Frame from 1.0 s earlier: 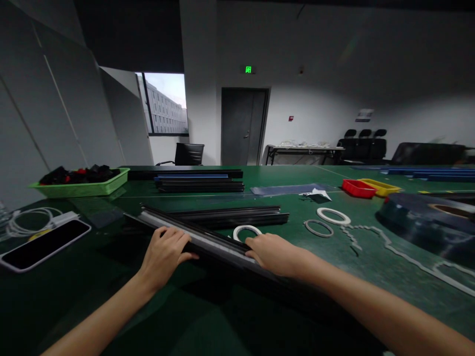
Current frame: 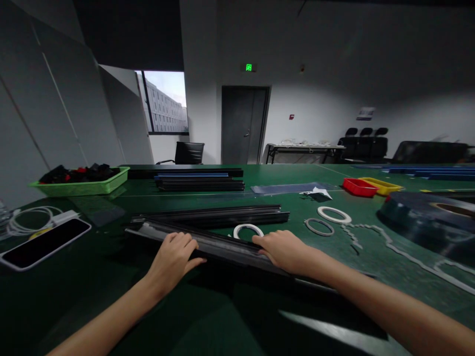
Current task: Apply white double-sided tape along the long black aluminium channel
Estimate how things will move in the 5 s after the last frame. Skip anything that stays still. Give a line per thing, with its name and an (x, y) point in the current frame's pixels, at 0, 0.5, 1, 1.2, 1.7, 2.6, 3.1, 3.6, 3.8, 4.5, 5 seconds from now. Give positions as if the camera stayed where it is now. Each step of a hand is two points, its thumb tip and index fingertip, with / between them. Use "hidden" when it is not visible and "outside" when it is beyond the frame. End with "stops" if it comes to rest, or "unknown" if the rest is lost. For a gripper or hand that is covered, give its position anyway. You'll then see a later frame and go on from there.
long black aluminium channel: (237, 257) (245, 265) (257, 260) (258, 260) (270, 257) (295, 259) (303, 262) stops
left hand: (203, 258)/(198, 253) (212, 269)/(205, 268) (207, 264)/(201, 261) (207, 264)/(202, 262) (210, 267)/(201, 264) (192, 246)/(186, 246) (198, 256)/(200, 259) (191, 258)/(198, 259) (190, 259)/(195, 259) (187, 256)/(191, 254) (188, 259)/(189, 261)
right hand: (261, 251)/(257, 246) (269, 250)/(264, 247) (275, 242)/(271, 241) (247, 257)/(248, 251) (251, 265)/(248, 261) (241, 273)/(250, 269) (241, 281)/(244, 262) (235, 284)/(244, 268) (232, 283)/(241, 268) stops

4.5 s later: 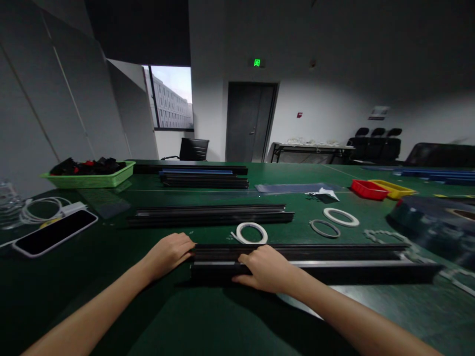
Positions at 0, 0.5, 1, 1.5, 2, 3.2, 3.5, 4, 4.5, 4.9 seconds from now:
left hand: (192, 251)/(196, 249) (193, 254)/(194, 256) (194, 254)/(196, 257) (192, 256)/(196, 258) (193, 257)/(194, 261) (198, 259)/(203, 258) (197, 261)/(207, 258) (196, 258)/(202, 261) (198, 256)/(205, 249) (208, 278)/(206, 271)
right hand: (235, 279)/(243, 265) (236, 279)/(244, 264) (238, 278)/(246, 263) (239, 281)/(245, 265) (239, 281)/(247, 267) (238, 282)/(245, 266) (230, 261)/(224, 257) (209, 256)/(213, 258) (218, 254)/(220, 257) (226, 255)/(227, 259)

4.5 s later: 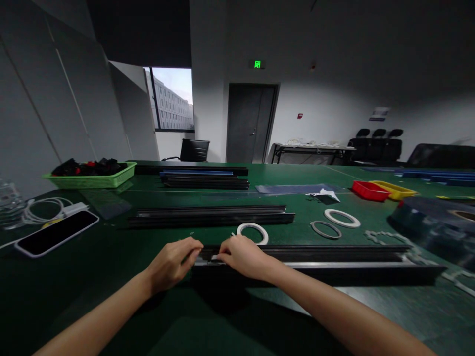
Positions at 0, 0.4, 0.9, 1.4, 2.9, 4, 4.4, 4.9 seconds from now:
long black aluminium channel: (308, 266) (308, 266) (302, 266) (301, 267) (301, 266) (300, 266) (292, 266) (286, 267)
white tape backing strip: (216, 257) (220, 257) (224, 259) (226, 259) stops
left hand: (199, 256)/(205, 250) (209, 279)/(206, 272) (199, 279)/(197, 273) (203, 280)/(200, 275) (204, 280)/(200, 275) (215, 282)/(215, 273) (206, 280)/(206, 272) (201, 280)/(199, 274)
right hand: (219, 255)/(220, 257) (226, 256)/(227, 260) (240, 257)/(231, 261) (234, 258)/(237, 263) (239, 256)/(235, 261) (237, 256)/(238, 262) (238, 255)/(238, 261) (241, 256)/(239, 262)

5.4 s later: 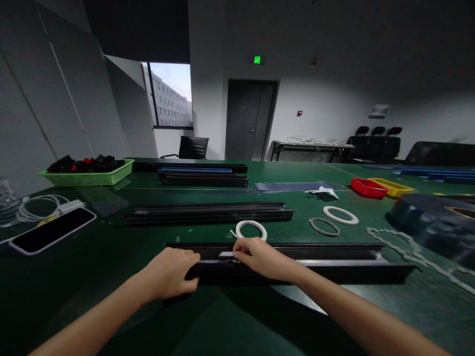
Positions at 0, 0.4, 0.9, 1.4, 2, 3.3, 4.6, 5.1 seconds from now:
long black aluminium channel: (284, 264) (284, 264) (284, 264) (284, 264) (284, 264) (273, 266) stops

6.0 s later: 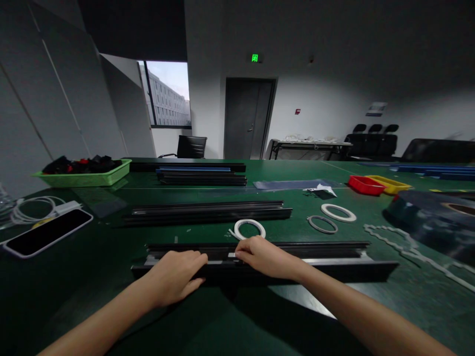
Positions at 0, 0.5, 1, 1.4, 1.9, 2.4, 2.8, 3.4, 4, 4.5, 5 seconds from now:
long black aluminium channel: (264, 263) (254, 264) (244, 265) (239, 266) (239, 266) (239, 266) (239, 267) (239, 266) (232, 267) stops
left hand: (202, 278)/(204, 270) (204, 276)/(200, 267) (198, 278)/(191, 270) (195, 278)/(189, 271) (195, 277)/(189, 272) (194, 278)/(190, 272) (194, 278)/(189, 273) (202, 278)/(199, 271) (196, 279)/(191, 274) stops

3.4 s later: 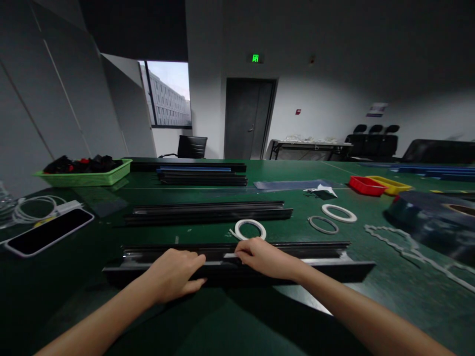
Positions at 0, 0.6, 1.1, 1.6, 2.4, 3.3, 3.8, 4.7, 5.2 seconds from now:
long black aluminium channel: (240, 266) (233, 267) (233, 267) (232, 267) (232, 268) (222, 266) (222, 266) (221, 265) (209, 267)
left hand: (203, 278)/(200, 271) (197, 279)/(192, 273) (197, 278)/(192, 274) (196, 279)/(191, 273) (203, 279)/(209, 272) (192, 279)/(194, 269) (192, 279)/(194, 271) (205, 278)/(203, 269) (195, 278)/(185, 272)

